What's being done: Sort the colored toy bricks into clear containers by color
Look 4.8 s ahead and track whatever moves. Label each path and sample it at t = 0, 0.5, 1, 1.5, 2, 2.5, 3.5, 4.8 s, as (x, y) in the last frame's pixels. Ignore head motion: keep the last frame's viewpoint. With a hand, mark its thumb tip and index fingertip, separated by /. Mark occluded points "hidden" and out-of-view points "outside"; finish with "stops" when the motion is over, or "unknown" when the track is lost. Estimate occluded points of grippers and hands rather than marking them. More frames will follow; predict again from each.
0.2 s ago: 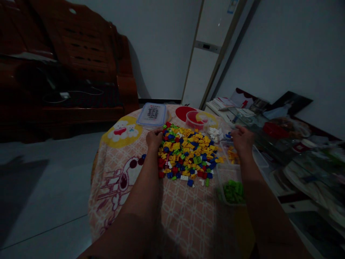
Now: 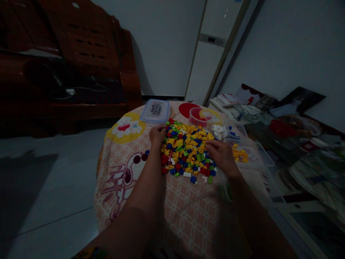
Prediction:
small blue brick: (172, 171) (171, 171) (185, 168) (237, 130) hidden hidden hidden hidden
small blue brick: hidden hidden hidden (181, 172) (181, 172) (180, 171) (231, 129) hidden
right hand: (207, 146)/(204, 144) (173, 175)/(172, 173) (184, 171)/(183, 172) (236, 134)/(238, 128) (209, 152)/(205, 150) (182, 164)/(180, 161) (230, 135)/(232, 129) (195, 167)/(192, 168)

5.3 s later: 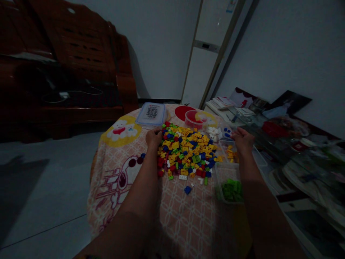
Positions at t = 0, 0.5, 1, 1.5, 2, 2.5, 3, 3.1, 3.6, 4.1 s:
small blue brick: hidden hidden hidden hidden hidden hidden (180, 165) (181, 165) (203, 155) hidden
right hand: (231, 134)/(233, 128) (191, 173)/(189, 172) (193, 169)/(192, 175) (197, 166)/(195, 162) (231, 132)/(233, 128) (187, 164)/(184, 167) (180, 168)/(181, 167) (183, 167)/(183, 166) (202, 155)/(204, 154) (216, 142)/(215, 141)

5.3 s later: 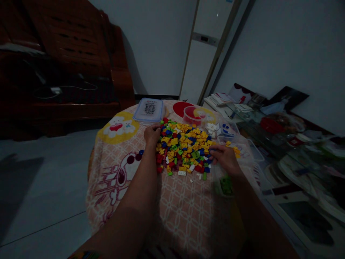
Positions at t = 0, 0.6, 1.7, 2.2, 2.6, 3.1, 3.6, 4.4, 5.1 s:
right hand: (209, 152)/(208, 149) (200, 153)/(197, 155) (209, 160)/(207, 162) (209, 166)/(206, 162) (203, 172)/(198, 166) (227, 170)/(226, 160) (201, 169)/(197, 162) (197, 166)/(194, 160) (195, 164)/(193, 158)

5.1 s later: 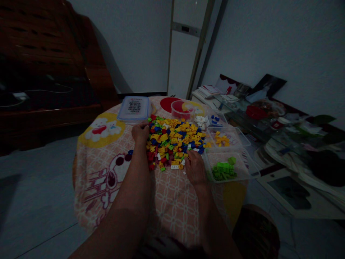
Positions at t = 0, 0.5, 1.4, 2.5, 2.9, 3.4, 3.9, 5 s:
right hand: (187, 157)/(185, 151) (196, 157)/(193, 148) (194, 168)/(190, 160) (196, 165)/(191, 161) (205, 161)/(201, 155) (196, 174)/(192, 174) (193, 176)/(190, 177) (195, 175)/(191, 178)

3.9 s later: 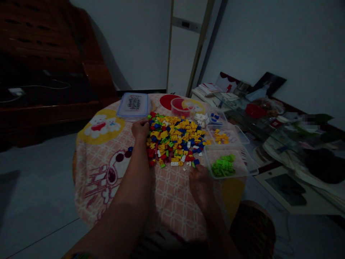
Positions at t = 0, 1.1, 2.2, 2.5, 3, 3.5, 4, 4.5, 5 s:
right hand: (193, 173)/(189, 174) (195, 172)/(191, 175) (182, 162)/(179, 160) (180, 163)/(177, 159) (179, 164)/(177, 159) (208, 157)/(205, 151) (185, 155)/(179, 151) (179, 159)/(176, 159) (184, 155)/(180, 153)

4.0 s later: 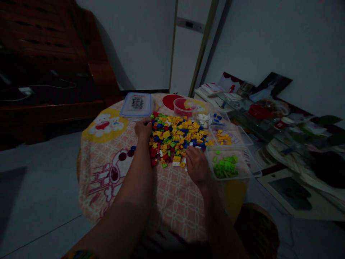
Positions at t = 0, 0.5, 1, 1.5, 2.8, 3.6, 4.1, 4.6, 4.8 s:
small green brick: hidden hidden hidden hidden (182, 147) (224, 157) hidden hidden hidden
right hand: (187, 155)/(181, 152) (181, 159)/(177, 159) (186, 155)/(182, 153) (185, 158)/(183, 153) (180, 154)/(178, 152) (221, 153)/(219, 152) (186, 149)/(183, 151) (179, 153)/(179, 152) (181, 154)/(178, 153)

